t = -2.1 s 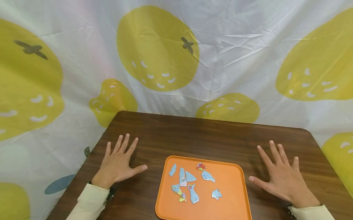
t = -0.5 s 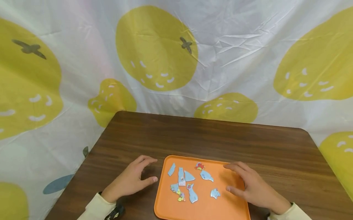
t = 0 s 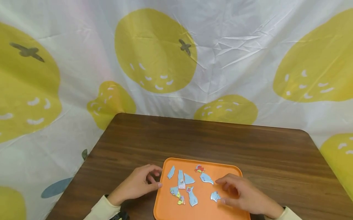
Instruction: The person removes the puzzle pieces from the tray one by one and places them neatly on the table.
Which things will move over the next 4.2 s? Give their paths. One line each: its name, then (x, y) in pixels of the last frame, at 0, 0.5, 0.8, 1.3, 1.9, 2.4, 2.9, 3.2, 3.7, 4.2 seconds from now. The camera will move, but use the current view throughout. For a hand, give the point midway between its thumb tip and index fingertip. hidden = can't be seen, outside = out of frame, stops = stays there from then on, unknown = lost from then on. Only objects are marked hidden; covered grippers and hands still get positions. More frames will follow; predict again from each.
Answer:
small star-shaped light blue puzzle piece: (215, 196) (215, 196) (216, 198) (217, 201) (217, 196) (213, 182) (204, 162) (199, 150) (191, 137) (183, 129)
right hand: (218, 187) (216, 193) (216, 195) (218, 196) (215, 192) (211, 178) (204, 159) (199, 147) (192, 135) (184, 128)

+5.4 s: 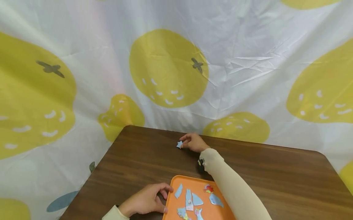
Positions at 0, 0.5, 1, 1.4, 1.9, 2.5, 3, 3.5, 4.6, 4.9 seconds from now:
right hand: (182, 142) (184, 139) (187, 137) (190, 140) (199, 153) (213, 170) (215, 187) (215, 193) (216, 198) (213, 197)

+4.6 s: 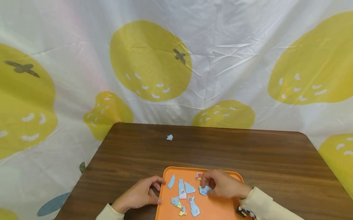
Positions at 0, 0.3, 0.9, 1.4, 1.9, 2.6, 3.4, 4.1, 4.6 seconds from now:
teardrop-shaped light blue puzzle piece: (205, 191) (205, 190) (199, 183) (196, 171) (193, 160) (185, 146) (180, 134) (179, 135) (178, 137)
right hand: (206, 186) (203, 185) (200, 177) (197, 166) (195, 156) (187, 143) (182, 131) stops

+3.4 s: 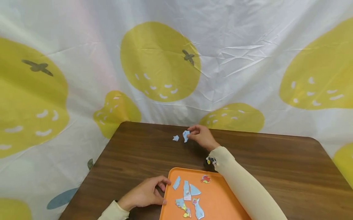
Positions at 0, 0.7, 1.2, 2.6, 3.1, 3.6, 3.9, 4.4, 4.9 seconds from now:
right hand: (189, 132) (188, 133) (188, 132) (191, 138) (198, 147) (203, 161) (204, 168) (205, 175) (206, 176)

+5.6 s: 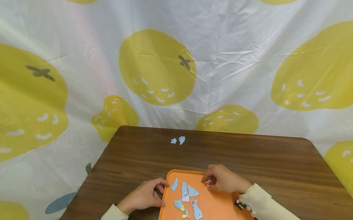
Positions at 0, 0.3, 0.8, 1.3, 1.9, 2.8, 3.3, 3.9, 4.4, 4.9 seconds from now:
red and yellow puzzle piece: (208, 183) (209, 183) (210, 184) (209, 176) (207, 167) (201, 155) (198, 149) (195, 142) (192, 139) (190, 141)
right hand: (206, 181) (206, 182) (206, 180) (207, 171) (206, 164) (200, 151) (198, 145) (196, 138) (193, 136) (192, 138)

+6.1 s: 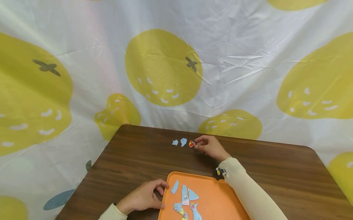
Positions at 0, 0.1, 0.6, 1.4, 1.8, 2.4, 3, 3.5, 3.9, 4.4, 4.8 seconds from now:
triangular light blue puzzle piece: (192, 196) (192, 196) (192, 196) (192, 196) (192, 196) (193, 195) (194, 196) (195, 194) (194, 191) (196, 183) (196, 174)
right hand: (196, 142) (196, 143) (193, 153) (194, 174) (193, 183) (192, 191) (195, 191) (194, 189) (193, 184) (195, 176) (197, 168)

